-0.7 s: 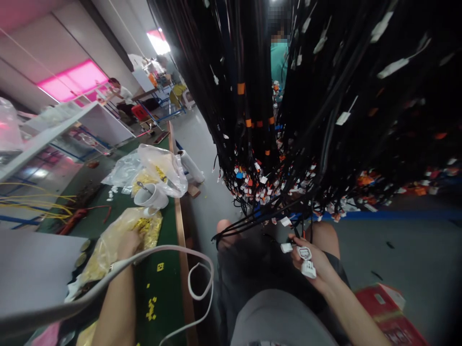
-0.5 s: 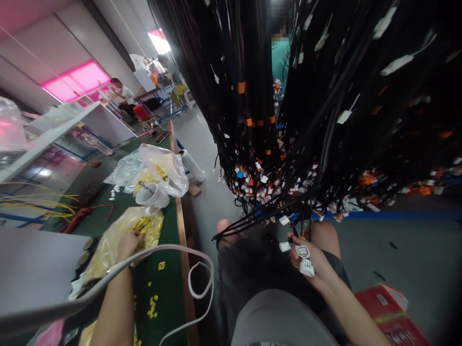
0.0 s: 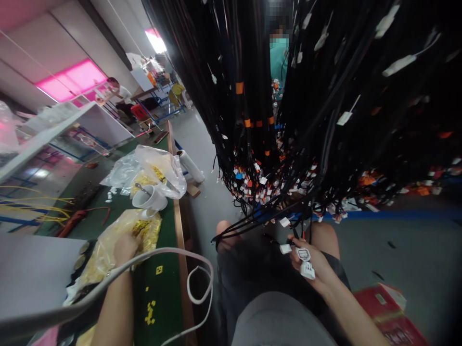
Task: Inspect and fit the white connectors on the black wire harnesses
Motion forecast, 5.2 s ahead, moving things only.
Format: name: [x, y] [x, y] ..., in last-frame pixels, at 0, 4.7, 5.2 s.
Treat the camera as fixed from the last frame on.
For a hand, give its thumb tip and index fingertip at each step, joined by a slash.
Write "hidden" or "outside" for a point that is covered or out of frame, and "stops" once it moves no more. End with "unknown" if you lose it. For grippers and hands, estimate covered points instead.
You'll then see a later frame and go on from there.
black wire harness with white connectors: [305, 259] [285, 253] [284, 253]
small yellow connector clip: hidden [295, 308] [280, 243]
left hand: [142, 233]/[140, 237] [293, 281]/[303, 295] [282, 246]/[280, 239]
right hand: [291, 237]/[288, 238] [281, 233]/[280, 233] [279, 233]/[280, 233]

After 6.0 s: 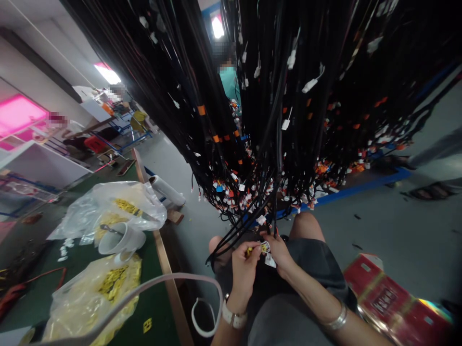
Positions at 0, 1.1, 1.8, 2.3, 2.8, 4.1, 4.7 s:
black wire harness with white connectors: [268, 253] [266, 254] [265, 255] [264, 255] [264, 256] hidden [272, 239]
small yellow connector clip: [263, 248] hidden [263, 248] [262, 249] [262, 249] hidden [273, 233]

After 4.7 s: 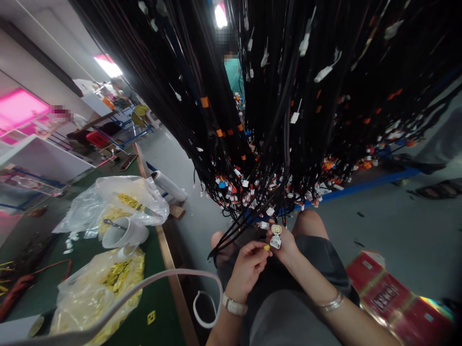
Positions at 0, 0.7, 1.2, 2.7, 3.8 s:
small yellow connector clip: [276, 230] [273, 231] [273, 232] [269, 231] [268, 233]
small yellow connector clip: [266, 248] [260, 248] [256, 247] [268, 245] [266, 246]
left hand: [267, 249]/[267, 248] [266, 245]/[265, 241] [261, 249]/[259, 240] [266, 246]/[268, 243] [267, 246]/[264, 240]

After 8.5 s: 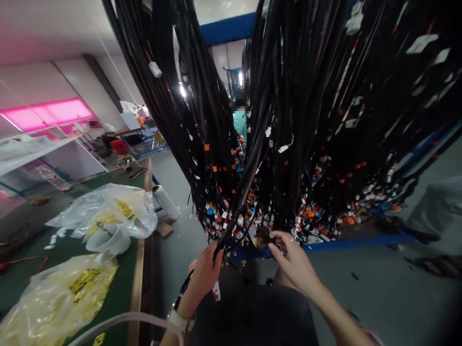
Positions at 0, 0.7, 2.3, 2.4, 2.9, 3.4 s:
black wire harness with white connectors: [217, 274] [213, 248] [232, 297] [231, 300] hidden hidden
large bundle of black wire harnesses: [289, 135] [290, 127] [259, 147] [260, 147] [265, 146] [263, 152]
left hand: [221, 250]/[224, 245] [215, 249]/[220, 242] [243, 249]/[252, 258] [243, 249]/[251, 257] outside/[236, 327] unknown
right hand: [271, 243]/[270, 234] [272, 169]/[282, 157] [254, 177]/[259, 174] [255, 177]/[259, 174] [267, 173]/[273, 168] [268, 173]/[273, 166]

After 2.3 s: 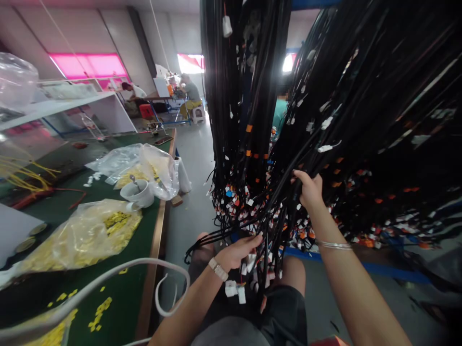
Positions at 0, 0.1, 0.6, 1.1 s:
large bundle of black wire harnesses: [318, 139] [318, 140] [318, 141] [312, 147]
left hand: [262, 236]/[266, 247] [262, 236]/[265, 246] [235, 336]/[246, 299] unknown
right hand: [294, 171]/[298, 169] [295, 171]/[299, 169] [306, 171]/[315, 168] [306, 171]/[314, 166]

